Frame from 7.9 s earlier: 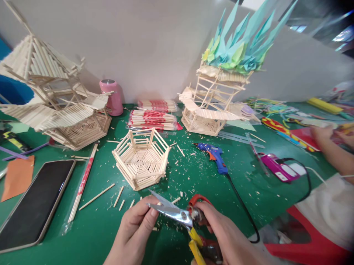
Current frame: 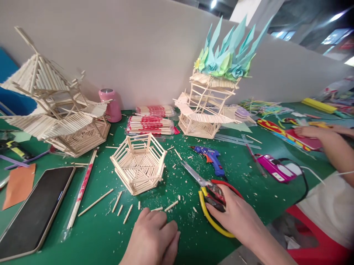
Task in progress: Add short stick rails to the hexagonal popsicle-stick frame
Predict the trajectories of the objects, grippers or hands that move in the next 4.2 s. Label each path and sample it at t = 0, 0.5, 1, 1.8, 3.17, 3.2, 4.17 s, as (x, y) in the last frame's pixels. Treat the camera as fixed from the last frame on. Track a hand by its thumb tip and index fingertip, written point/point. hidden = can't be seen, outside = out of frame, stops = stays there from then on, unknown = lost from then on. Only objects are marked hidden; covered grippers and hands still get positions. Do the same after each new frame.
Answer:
scissors with red and yellow handles: (207, 188) (199, 188) stops
short wooden stick: (168, 220) (174, 223) (159, 207) (144, 199) (134, 182) stops
left hand: (173, 227)/(173, 239) (169, 223)/(175, 233) (158, 205)/(161, 203) (145, 197)/(148, 201) (133, 176)/(135, 186) (133, 176)/(136, 186) (131, 176)/(133, 187)
right hand: (210, 199)/(212, 189) (187, 223)/(178, 217) (176, 212)/(169, 212) (188, 174)/(184, 172) (146, 169)/(145, 180) (146, 169)/(145, 180) (144, 171)/(145, 183)

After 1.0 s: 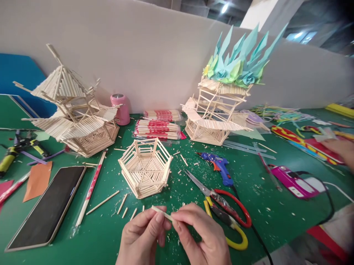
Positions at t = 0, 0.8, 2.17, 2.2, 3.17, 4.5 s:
short wooden stick: (163, 214) (149, 203) (140, 186) (140, 186) (139, 186) (157, 222)
left hand: (163, 212)/(165, 210) (150, 202)/(152, 207) (139, 181)/(141, 190) (140, 181)/(141, 190) (137, 180)/(138, 190) (161, 217)/(162, 216)
right hand: (180, 221)/(173, 220) (193, 182)/(190, 179) (152, 175)/(150, 185) (152, 175)/(151, 185) (150, 176)/(150, 188) (223, 200)/(220, 192)

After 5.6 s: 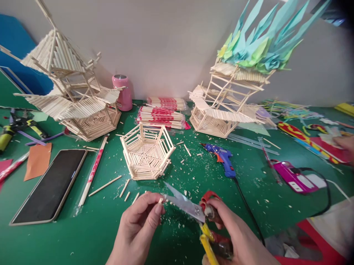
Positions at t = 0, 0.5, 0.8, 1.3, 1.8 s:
scissors with red and yellow handles: (204, 219) (192, 220) (191, 219) (189, 218) (188, 218)
left hand: (161, 206)/(166, 204) (154, 208)/(162, 206) (154, 209)/(161, 207) (154, 207)/(160, 210) (153, 207)/(159, 207)
right hand: (206, 241)/(202, 202) (205, 251)/(196, 204) (203, 251)/(192, 205) (199, 251)/(190, 206) (198, 250)/(191, 203)

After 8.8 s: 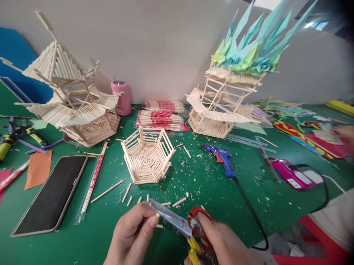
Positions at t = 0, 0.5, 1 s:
scissors with red and yellow handles: (191, 230) (216, 200) (216, 202)
short wooden stick: (158, 216) (155, 219) (152, 223)
right hand: (192, 253)/(190, 231) (221, 212)/(218, 197) (227, 168)/(230, 162)

